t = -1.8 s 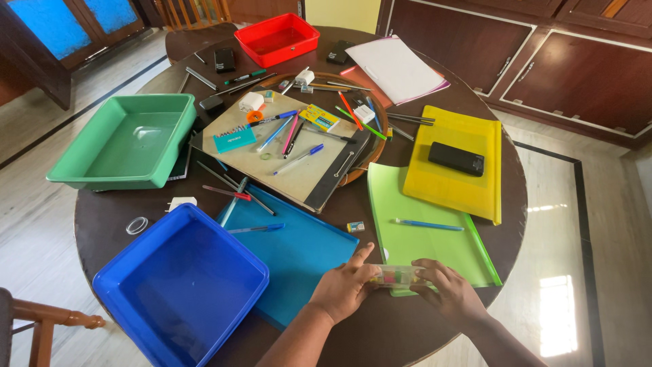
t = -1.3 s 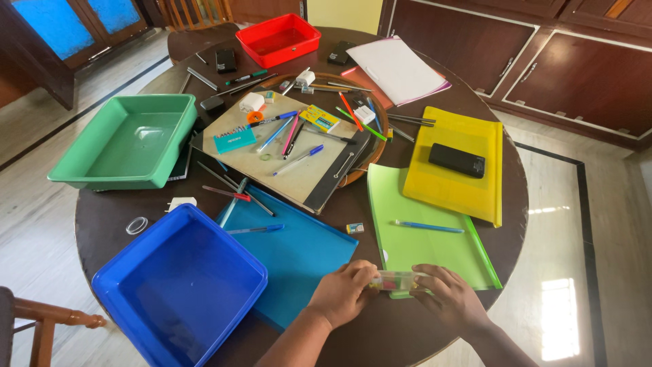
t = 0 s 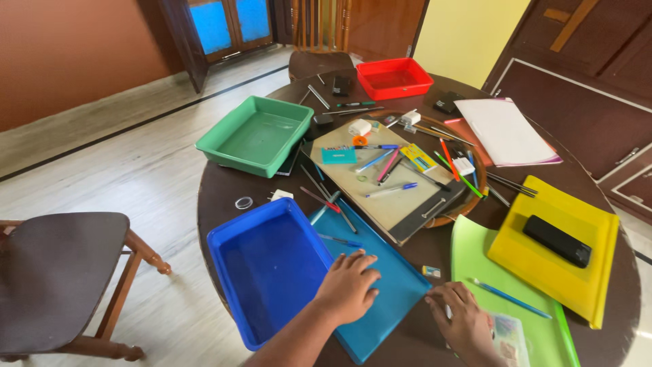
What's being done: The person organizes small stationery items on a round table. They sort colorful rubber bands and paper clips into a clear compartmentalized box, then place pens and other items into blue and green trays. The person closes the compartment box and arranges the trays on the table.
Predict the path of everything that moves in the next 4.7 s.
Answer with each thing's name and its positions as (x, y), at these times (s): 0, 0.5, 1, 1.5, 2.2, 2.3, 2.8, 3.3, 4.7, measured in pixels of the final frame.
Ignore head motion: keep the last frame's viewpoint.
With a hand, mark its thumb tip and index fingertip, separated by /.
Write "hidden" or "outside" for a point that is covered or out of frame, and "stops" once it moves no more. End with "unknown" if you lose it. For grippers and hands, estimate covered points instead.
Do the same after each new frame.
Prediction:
blue plastic tray: (270, 267) (283, 266) (331, 292) (340, 302) (340, 301) (339, 298) (331, 284) (326, 280) (331, 283)
red-capped ballpoint pen: (320, 200) (320, 200) (320, 200) (320, 200) (320, 200) (320, 200) (320, 200) (319, 198) (286, 297)
left hand: (374, 292)/(375, 277) (248, 241)/(239, 216) (275, 262)/(268, 266) (294, 267)/(290, 253) (286, 266)/(289, 268) (287, 268)/(287, 268) (288, 270)/(292, 272) (286, 266)/(293, 270) (295, 274)/(292, 279)
right hand: (430, 301)/(433, 293) (334, 279)/(345, 272) (400, 289)/(411, 278) (399, 313)/(407, 289) (386, 260)/(388, 256) (376, 245)/(377, 241) (353, 228)/(355, 221) (336, 209)/(339, 202) (343, 235)/(346, 228)

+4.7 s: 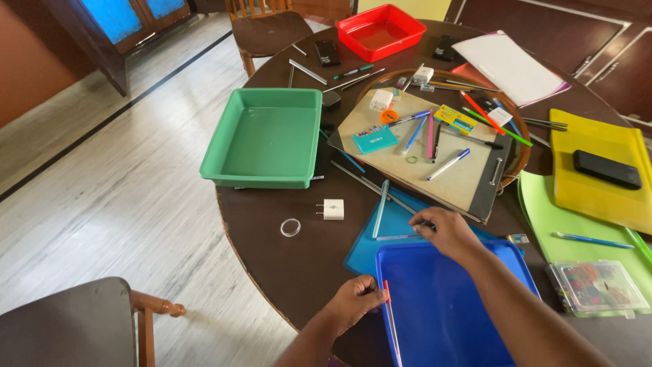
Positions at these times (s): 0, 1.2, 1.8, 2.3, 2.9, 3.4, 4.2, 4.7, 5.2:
red-capped ballpoint pen: (391, 321) (376, 287) stops
clear blue-capped pen: (403, 236) (390, 309) (381, 283) stops
pale teal pen: (380, 209) (380, 209) (372, 208) (410, 266) (386, 280) stops
white pen with blue cap: (448, 164) (448, 164) (448, 164) (448, 164) (448, 164) (443, 165) (417, 266) (391, 287) (387, 270)
left hand: (387, 291)/(383, 298) (373, 280)/(372, 290) (365, 280)/(364, 289) (368, 275)/(368, 284) (371, 272)/(370, 283) (366, 267)/(366, 276) (371, 259)/(372, 269) (372, 262)/(368, 263) (375, 254)/(364, 244)
right hand: (417, 231)/(415, 223) (398, 308)/(398, 294) (366, 206)/(385, 216) (407, 267)/(413, 275) (399, 288)/(405, 289) (438, 170)/(450, 162) (416, 270)/(413, 263) (397, 297)/(398, 282) (409, 289)/(410, 274)

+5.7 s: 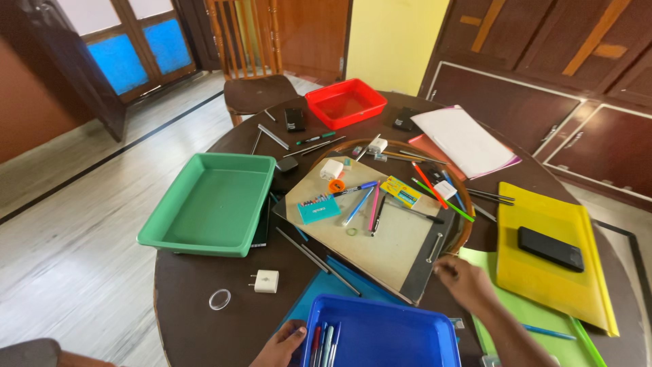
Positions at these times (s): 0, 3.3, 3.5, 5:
right hand: (438, 271)/(436, 264) (347, 323)/(347, 314) (342, 326)/(344, 318) (290, 266)/(286, 255)

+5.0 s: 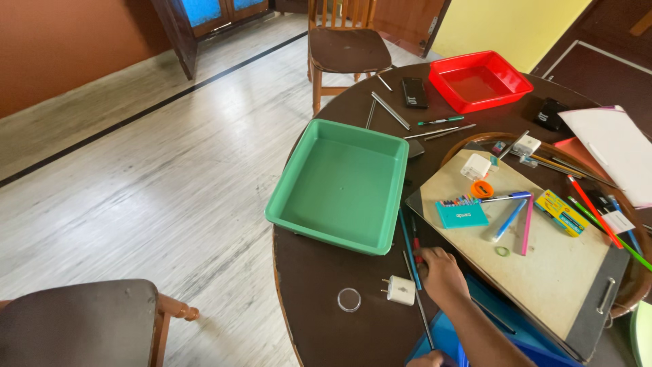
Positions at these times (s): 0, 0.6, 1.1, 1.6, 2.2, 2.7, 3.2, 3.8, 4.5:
black marker with red cap: (416, 242) (418, 261) (445, 266) outside outside outside outside outside outside
right hand: (422, 266)/(415, 252) (426, 288)/(434, 278) (452, 274)/(458, 273) (603, 352)/(592, 343) outside/(513, 358) outside/(501, 363) outside outside/(517, 363) outside

